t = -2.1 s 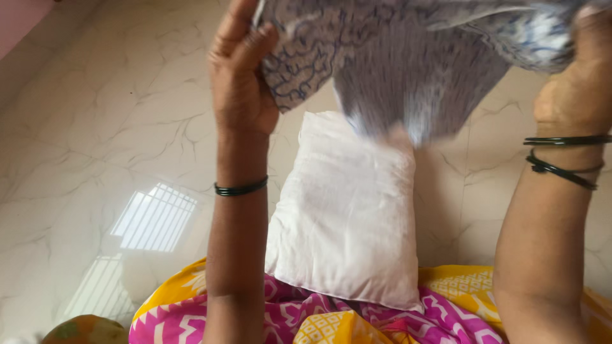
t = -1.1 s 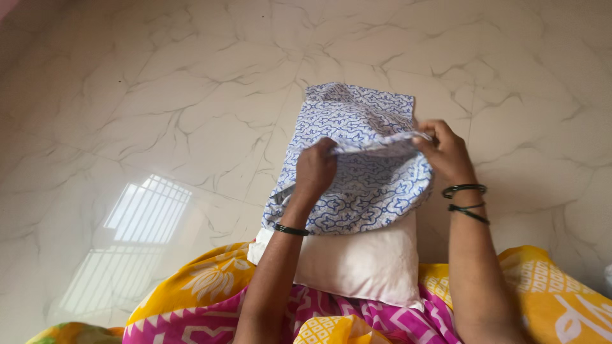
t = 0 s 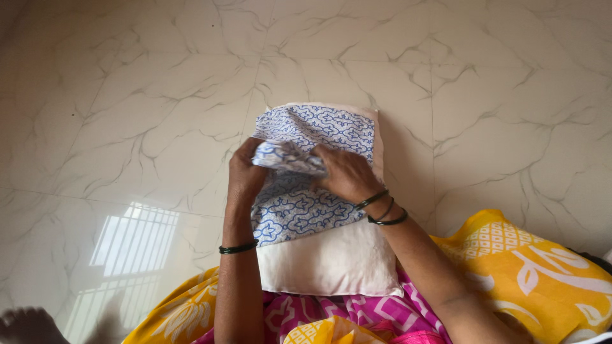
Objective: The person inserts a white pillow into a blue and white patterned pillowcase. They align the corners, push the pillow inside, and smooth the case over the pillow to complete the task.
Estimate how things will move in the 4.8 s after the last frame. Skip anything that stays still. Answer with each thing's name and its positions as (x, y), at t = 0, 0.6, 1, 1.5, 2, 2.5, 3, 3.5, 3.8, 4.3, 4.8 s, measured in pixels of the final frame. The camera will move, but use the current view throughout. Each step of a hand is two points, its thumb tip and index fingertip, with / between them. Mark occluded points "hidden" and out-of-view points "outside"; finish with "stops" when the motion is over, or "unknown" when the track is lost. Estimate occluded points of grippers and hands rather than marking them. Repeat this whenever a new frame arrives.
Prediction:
blue and white patterned pillowcase: (306, 172) (307, 179) (306, 175) (339, 172) (370, 163) (389, 171) (354, 163) (409, 146) (362, 158) (343, 155) (397, 161)
left hand: (272, 160)/(271, 150) (278, 169)/(270, 152) (264, 157)/(268, 143) (302, 161)/(306, 144) (382, 217)/(375, 202) (408, 257)/(409, 232) (298, 177)/(306, 162) (397, 219)/(396, 195) (322, 168)/(318, 155) (359, 189)/(365, 171) (395, 250)/(428, 228)
right hand: (313, 182)/(316, 153) (337, 149)/(334, 142) (343, 152)/(338, 137) (370, 128)/(378, 115) (397, 107)/(403, 95) (410, 100)/(416, 97) (397, 109)/(406, 105) (454, 85)/(454, 79) (398, 125)/(398, 94) (343, 154)/(334, 139) (392, 143)/(387, 126)

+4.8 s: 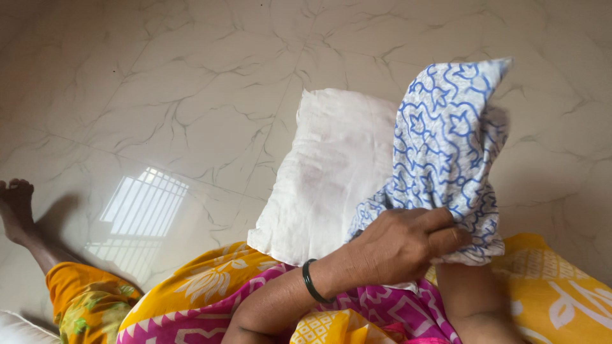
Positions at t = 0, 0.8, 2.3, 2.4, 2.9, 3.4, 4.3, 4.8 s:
white pillow: (333, 182) (333, 182) (333, 182) (333, 182) (333, 182) (333, 182) (333, 182) (352, 192)
blue and white patterned pillowcase: (445, 162) (417, 178) (395, 154) (376, 159) (347, 168) (353, 179) (377, 64) (346, 131)
left hand: (428, 249)/(472, 232) (396, 189)/(371, 151) (362, 176)/(362, 136) (359, 153)/(352, 140) (316, 145)/(323, 125) (318, 141)/(324, 130) (293, 101)/(296, 89) (315, 155)/(305, 147)
right hand: (440, 144)/(436, 126) (433, 145)/(429, 125) (373, 166)/(389, 134) (354, 178)/(368, 146) (378, 163)/(414, 117) (401, 179)/(391, 141) (461, 79)/(459, 67) (387, 155)/(388, 138)

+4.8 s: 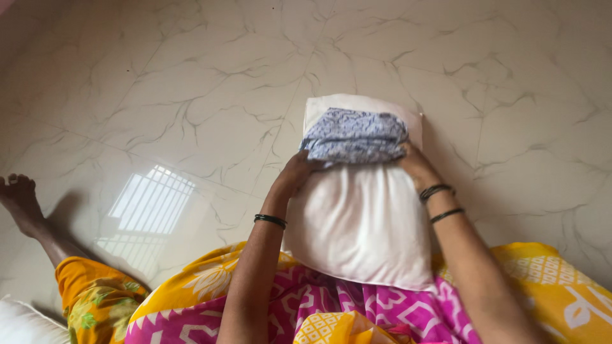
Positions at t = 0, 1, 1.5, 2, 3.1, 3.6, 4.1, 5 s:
white pillow: (359, 199) (415, 224) (415, 224) (415, 224) (398, 208) (398, 194) (404, 194) (396, 205)
blue and white patterned pillowcase: (354, 138) (323, 109) (280, 73) (335, 142) (311, 129) (307, 112) (306, 123) (303, 155)
left hand: (322, 161)/(312, 153) (261, 108)/(246, 84) (229, 116)/(217, 105) (312, 172)/(315, 157) (303, 188)/(309, 177) (285, 173)/(281, 166) (298, 171)/(293, 160) (326, 206)/(319, 202)
right hand: (395, 162)/(395, 146) (400, 109)/(393, 99) (331, 72)/(332, 61) (371, 137)/(362, 126) (324, 214)/(317, 214) (315, 194)/(302, 163) (318, 171)/(316, 165) (347, 124)/(363, 106)

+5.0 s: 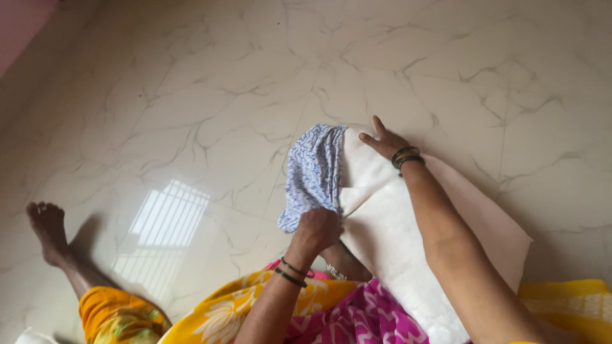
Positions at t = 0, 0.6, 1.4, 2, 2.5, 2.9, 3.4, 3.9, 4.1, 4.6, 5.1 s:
white pillow: (416, 225) (441, 241) (445, 255) (424, 244) (425, 238) (427, 225) (441, 228) (436, 216) (415, 208) (429, 212) (388, 230)
blue and white patterned pillowcase: (313, 174) (277, 191) (268, 190) (346, 162) (382, 151) (400, 139) (345, 161) (340, 153) (371, 136) (362, 143) (349, 128)
left hand: (340, 228)/(332, 223) (306, 148)/(303, 149) (334, 182)/(327, 181) (352, 213)/(342, 191) (356, 205)/(352, 201) (354, 186)/(347, 171) (342, 207)/(330, 200) (344, 200)/(333, 183) (381, 217)/(383, 198) (387, 223)/(358, 197) (337, 178)/(333, 157)
right hand: (359, 137)/(376, 116) (340, 197)/(333, 161) (314, 220)/(309, 211) (398, 153)/(399, 145) (450, 143)/(451, 137) (458, 164)/(463, 162) (346, 198)/(353, 179) (355, 174)/(357, 171) (415, 133)/(419, 134) (447, 146)/(452, 145) (377, 209)/(384, 190)

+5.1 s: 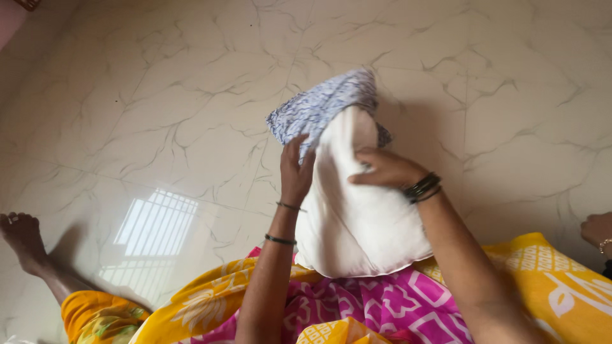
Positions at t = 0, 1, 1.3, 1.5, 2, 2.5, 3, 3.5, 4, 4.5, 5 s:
white pillow: (359, 196) (363, 202) (353, 220) (362, 219) (377, 208) (368, 225) (362, 206) (368, 210) (368, 184) (343, 122) (326, 139)
blue and white patterned pillowcase: (320, 110) (320, 115) (368, 133) (376, 135) (394, 143) (357, 140) (364, 130) (365, 134) (364, 130) (336, 97) (331, 126)
left hand: (312, 156)/(307, 137) (339, 155)/(342, 145) (374, 134)/(372, 123) (385, 152)/(384, 134) (331, 184)/(324, 164) (313, 168)/(314, 160) (326, 183)/(335, 175) (343, 209)/(342, 165) (395, 230)/(411, 210) (336, 170)/(341, 135) (352, 171)/(345, 152)
right hand: (350, 181)/(356, 166) (361, 165)/(360, 165) (392, 227)/(394, 228) (408, 208)/(403, 211) (440, 180)/(441, 178) (344, 200)/(342, 185) (344, 162)/(348, 150) (347, 174)/(353, 162) (428, 194)/(422, 171) (362, 141)/(366, 137) (312, 250)/(314, 240)

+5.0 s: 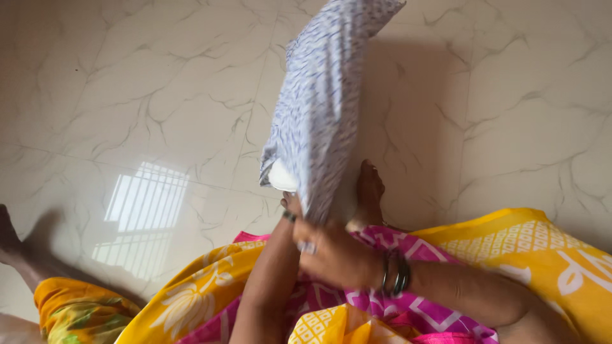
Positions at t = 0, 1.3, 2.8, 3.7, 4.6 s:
white pillow: (316, 124) (339, 121) (305, 124) (338, 137) (334, 128)
blue and white patterned pillowcase: (320, 110) (338, 136) (304, 134) (335, 144) (331, 133)
left hand: (345, 157)/(337, 136) (340, 174)/(344, 165) (291, 159)/(297, 150) (318, 151)/(313, 135) (305, 166)/(315, 156)
right hand: (302, 254)/(304, 243) (368, 158)/(369, 128) (392, 118)/(399, 100) (443, 106)/(441, 83) (429, 118)/(414, 107)

